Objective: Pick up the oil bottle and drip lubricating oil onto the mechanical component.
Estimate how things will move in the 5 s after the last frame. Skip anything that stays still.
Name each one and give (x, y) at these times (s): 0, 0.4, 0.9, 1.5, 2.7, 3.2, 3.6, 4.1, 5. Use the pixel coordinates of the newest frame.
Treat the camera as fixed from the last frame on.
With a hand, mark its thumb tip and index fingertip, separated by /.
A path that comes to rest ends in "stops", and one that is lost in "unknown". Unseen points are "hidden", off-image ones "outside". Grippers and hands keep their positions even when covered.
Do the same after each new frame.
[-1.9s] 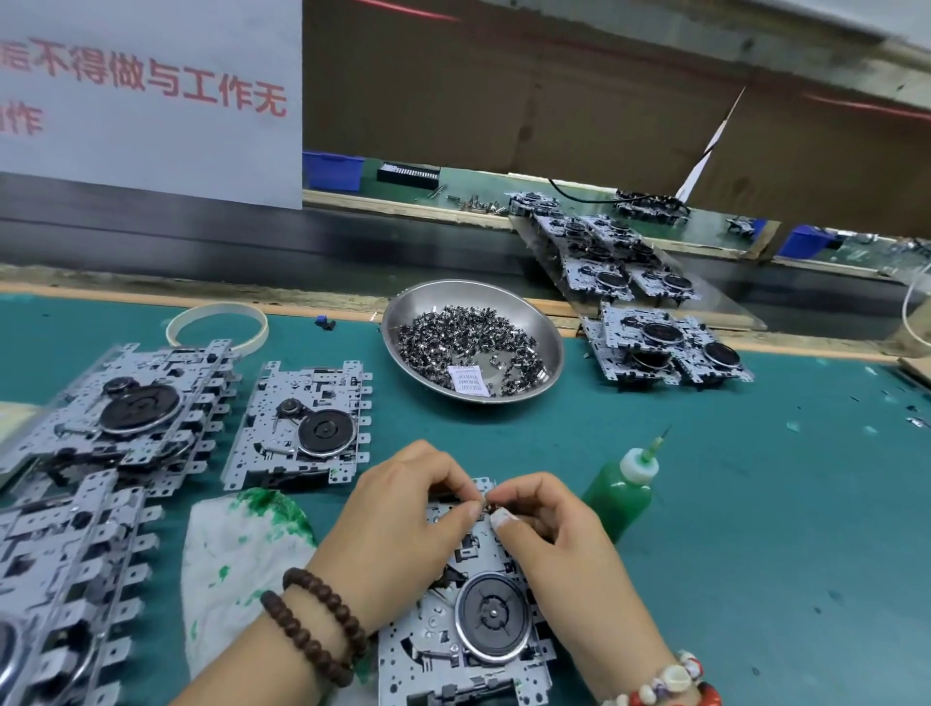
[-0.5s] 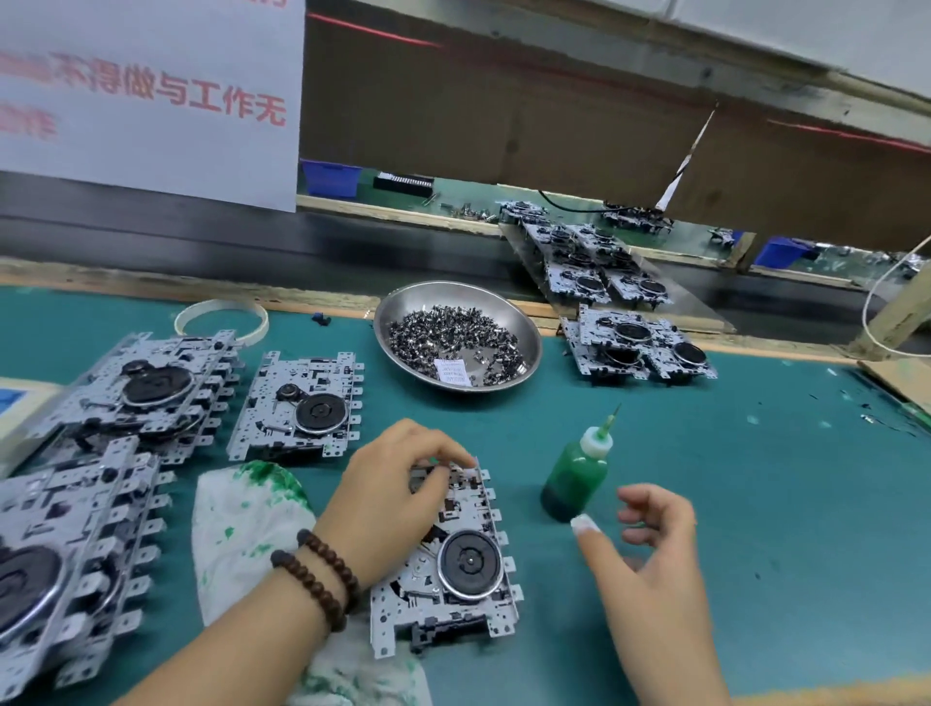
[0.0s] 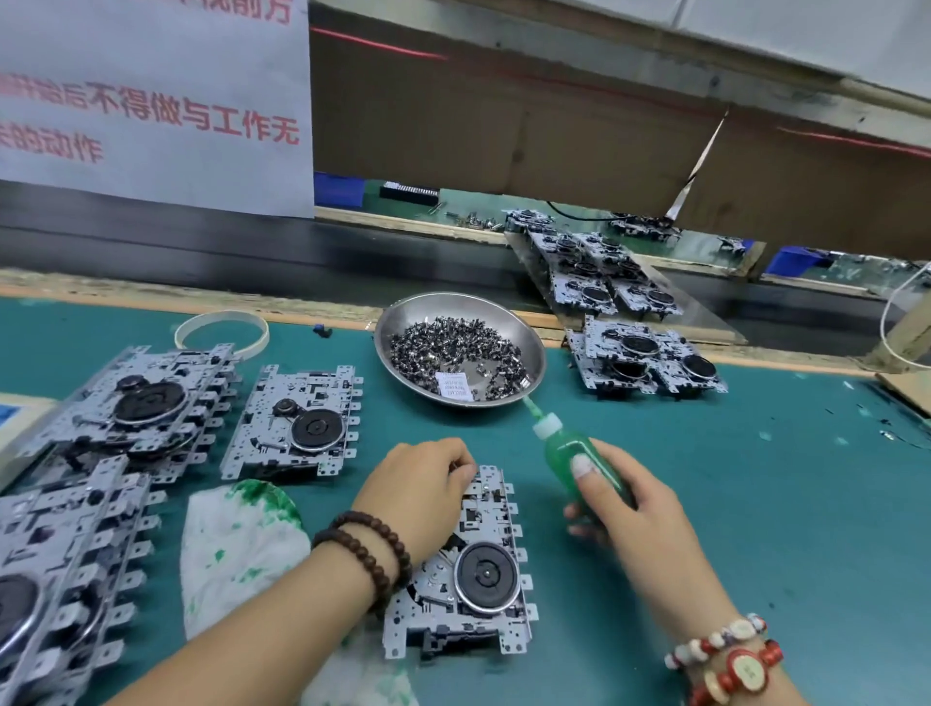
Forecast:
grey cassette mechanism with black flywheel: (460, 565) (463, 558) (477, 563) (479, 565) (477, 565) (476, 564) (476, 565) (477, 564) (489, 562)
green oil squeeze bottle: (583, 467) (621, 445) (616, 454) (600, 458) (603, 461) (606, 461) (601, 461) (606, 461) (536, 489)
left hand: (473, 448)/(480, 470) (470, 449)/(468, 479) (471, 450)/(471, 479) (473, 452)/(467, 484) (474, 453)/(469, 484) (475, 452)/(469, 484) (476, 452)/(470, 484) (474, 451)/(469, 484) (480, 451)/(480, 470)
right hand: (567, 468)/(549, 449) (616, 450)/(605, 438) (613, 439)/(603, 442) (597, 443)/(586, 443) (602, 447)/(594, 445) (605, 446)/(598, 442) (600, 446)/(593, 447) (606, 444)/(597, 440) (535, 478)/(515, 486)

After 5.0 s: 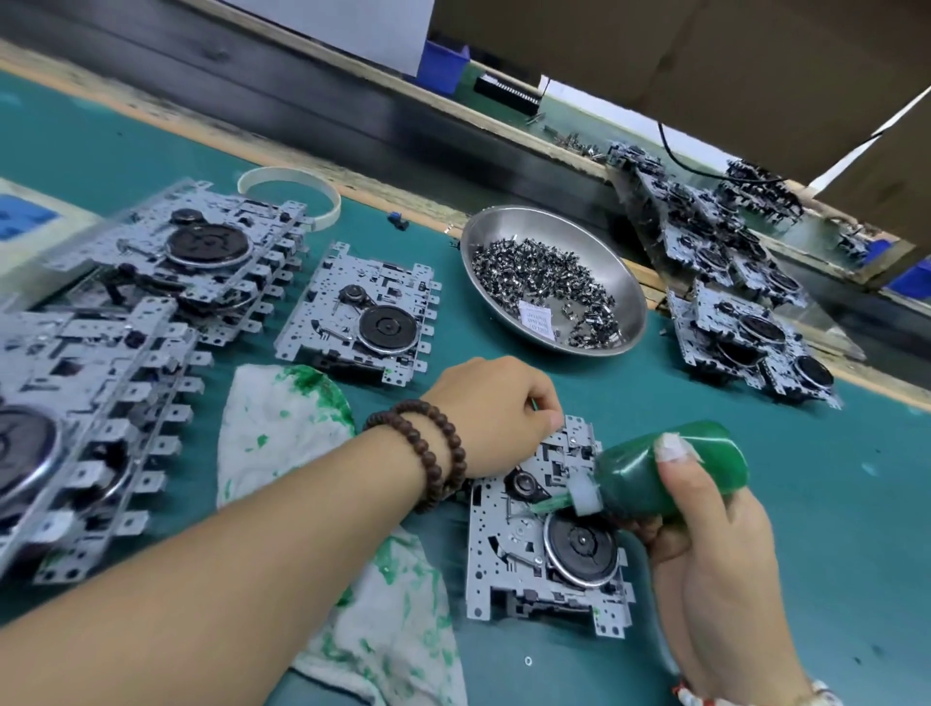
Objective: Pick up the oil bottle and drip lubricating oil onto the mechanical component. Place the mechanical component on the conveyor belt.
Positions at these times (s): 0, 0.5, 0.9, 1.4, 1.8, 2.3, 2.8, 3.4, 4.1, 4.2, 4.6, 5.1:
grey cassette mechanism with black flywheel: (550, 527) (548, 527) (547, 528) (546, 527) (543, 527) (532, 485) (540, 474) (614, 402) outside outside (832, 352) (822, 357)
green oil squeeze bottle: (663, 472) (662, 471) (659, 471) (663, 471) (717, 476) (749, 470) (681, 509) (681, 493) stops
left hand: (565, 403)/(562, 425) (567, 396)/(568, 422) (567, 396)/(568, 422) (566, 397)/(564, 419) (567, 398)/(559, 427) (547, 371)/(541, 407) (545, 360)/(553, 395) (624, 297)/(676, 308) outside (906, 234)/(908, 189) (729, 290)/(755, 255) (715, 335)/(762, 308)
right hand: (657, 456)/(631, 460) (659, 451)/(629, 462) (657, 455)/(628, 455) (653, 460)/(629, 452) (755, 451)/(689, 436) (752, 549)/(645, 424) (599, 540)/(629, 476) (808, 555)/(928, 493) (920, 426)/(900, 406) (923, 422)/(901, 397) (858, 385)/(844, 379) (848, 391)/(840, 384)

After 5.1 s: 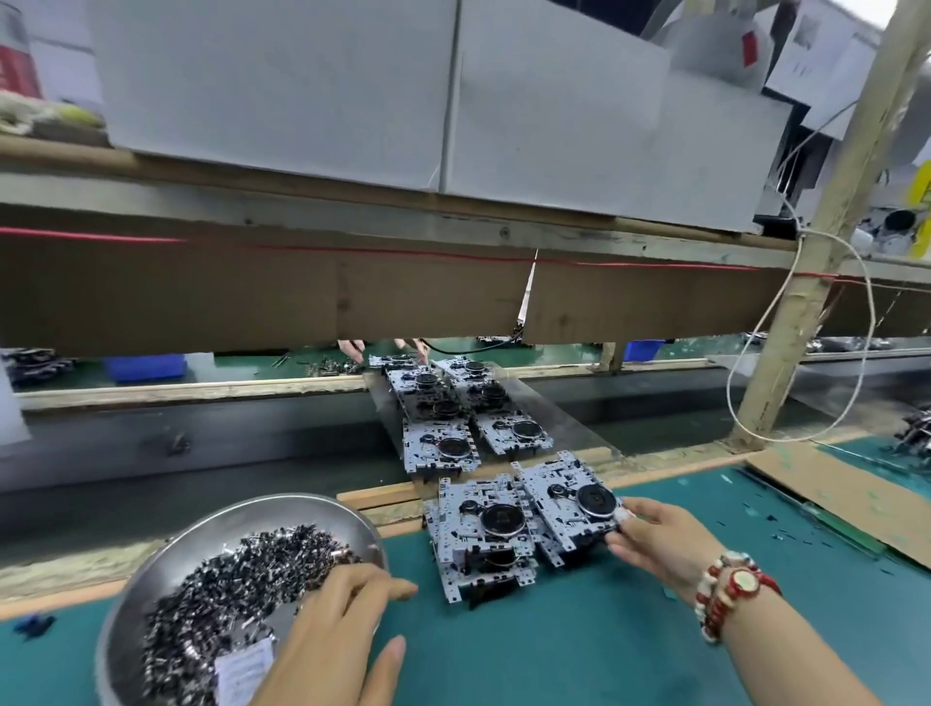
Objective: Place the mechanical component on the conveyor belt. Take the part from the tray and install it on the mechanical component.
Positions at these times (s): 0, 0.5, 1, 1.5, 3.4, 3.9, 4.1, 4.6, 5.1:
left hand: (423, 601)/(435, 566) outside outside outside unknown
right hand: (611, 519)/(609, 506) (631, 514)/(639, 484) outside outside unknown

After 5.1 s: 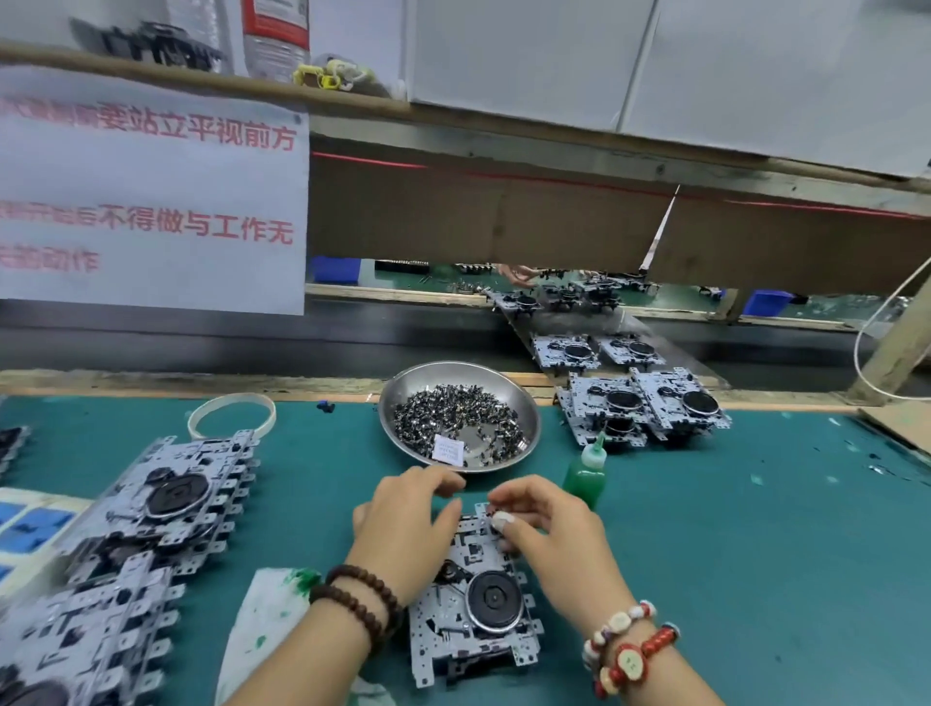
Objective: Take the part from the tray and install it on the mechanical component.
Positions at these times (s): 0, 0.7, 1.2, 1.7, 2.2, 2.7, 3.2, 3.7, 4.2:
grey cassette mechanism with black flywheel: (471, 594) (476, 611) (478, 613) (477, 611) (476, 611) (476, 613) (480, 611) (479, 611) (473, 609)
tiny metal part: (490, 511) (497, 526) (494, 535) (490, 533) (488, 529) (493, 534) (496, 535) (496, 533) hidden
left hand: (461, 484)/(471, 470) (466, 507)/(477, 506) (475, 506)/(487, 502) (483, 511)/(489, 516) (487, 515)/(486, 531) (489, 519)/(486, 532) (487, 527)/(508, 533) (486, 531)/(502, 536) (467, 510)/(473, 522)
right hand: (489, 518)/(484, 505) (497, 534)/(493, 522) (492, 536)/(494, 539) (488, 531)/(491, 540) (486, 528)/(489, 533) (491, 540)/(489, 532) (494, 538)/(496, 523) (493, 538)/(493, 524) (566, 511)/(609, 458)

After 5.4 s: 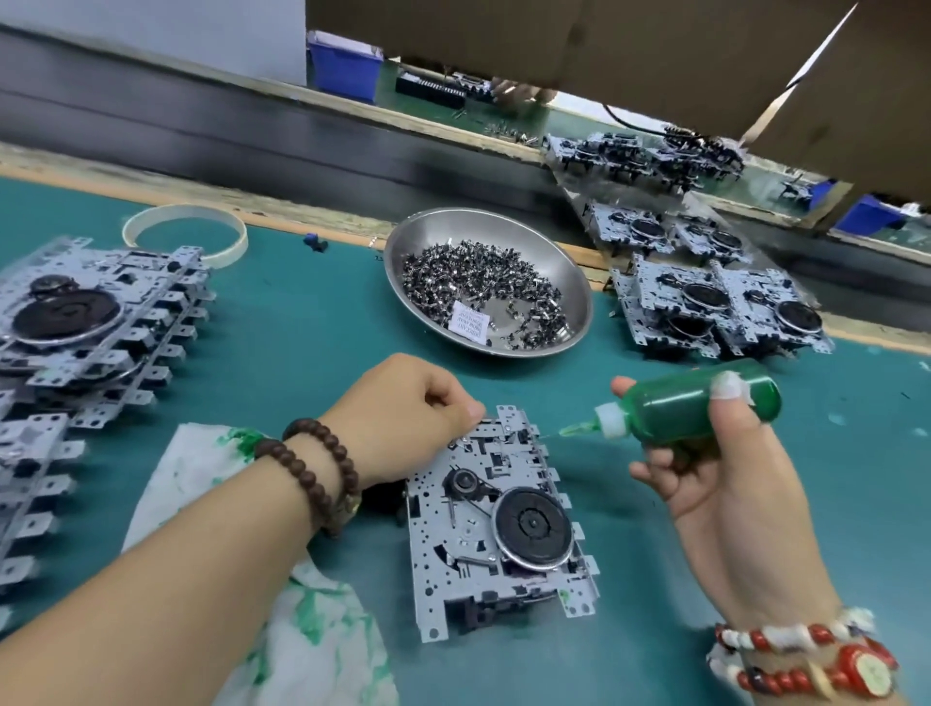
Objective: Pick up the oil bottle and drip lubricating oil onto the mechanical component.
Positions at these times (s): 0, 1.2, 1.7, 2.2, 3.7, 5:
grey cassette mechanism with black flywheel: (495, 521) (508, 514) (506, 516) (505, 517) (503, 518) (513, 520)
green oil squeeze bottle: (694, 405) (689, 413) (680, 413) (679, 413) (681, 413) (604, 443)
right hand: (719, 383)/(660, 381) (679, 388)/(629, 400) (663, 393)/(615, 401) (665, 393)/(625, 410) (669, 392)/(624, 411) (613, 441)/(550, 437)

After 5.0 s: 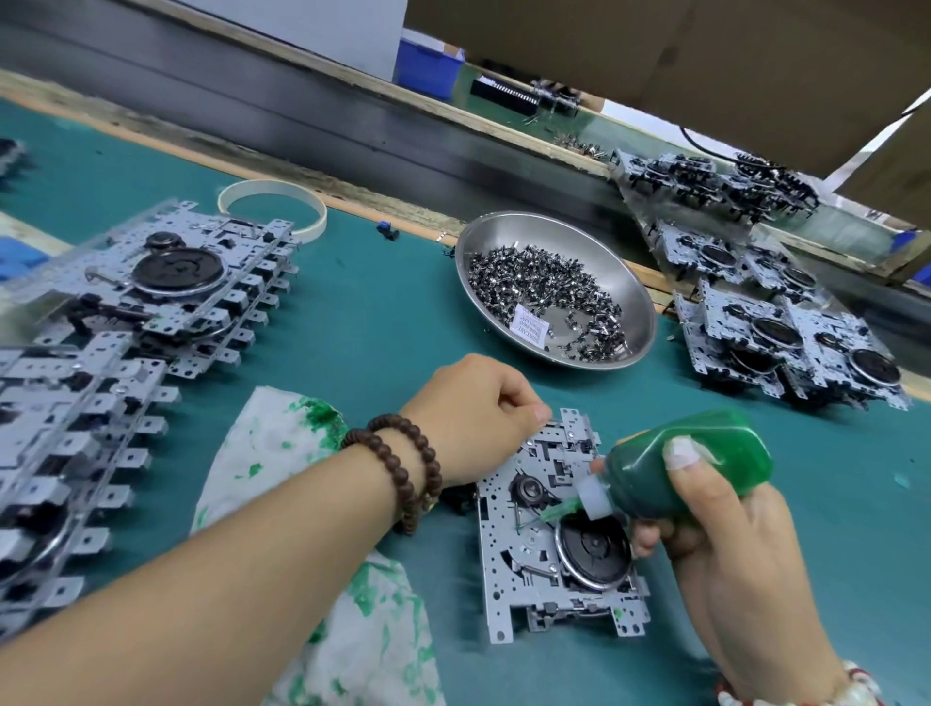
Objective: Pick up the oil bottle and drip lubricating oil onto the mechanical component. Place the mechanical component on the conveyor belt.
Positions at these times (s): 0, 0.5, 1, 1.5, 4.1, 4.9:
grey cassette mechanism with black flywheel: (557, 528) (556, 528) (554, 530) (536, 505) (784, 218) (696, 196)
green oil squeeze bottle: (682, 464) (679, 465) (736, 455) (700, 471) hidden hidden
left hand: (552, 400)/(544, 429) (551, 399)/(543, 427) (547, 401)/(536, 430) (531, 411)/(525, 437) (791, 143)/(786, 163) (667, 195)/(660, 206)
right hand: (700, 462)/(616, 451) (679, 455)/(614, 454) (762, 435)/(687, 407) (718, 421)/(637, 430) (833, 239)/(826, 237) (715, 201)/(707, 209)

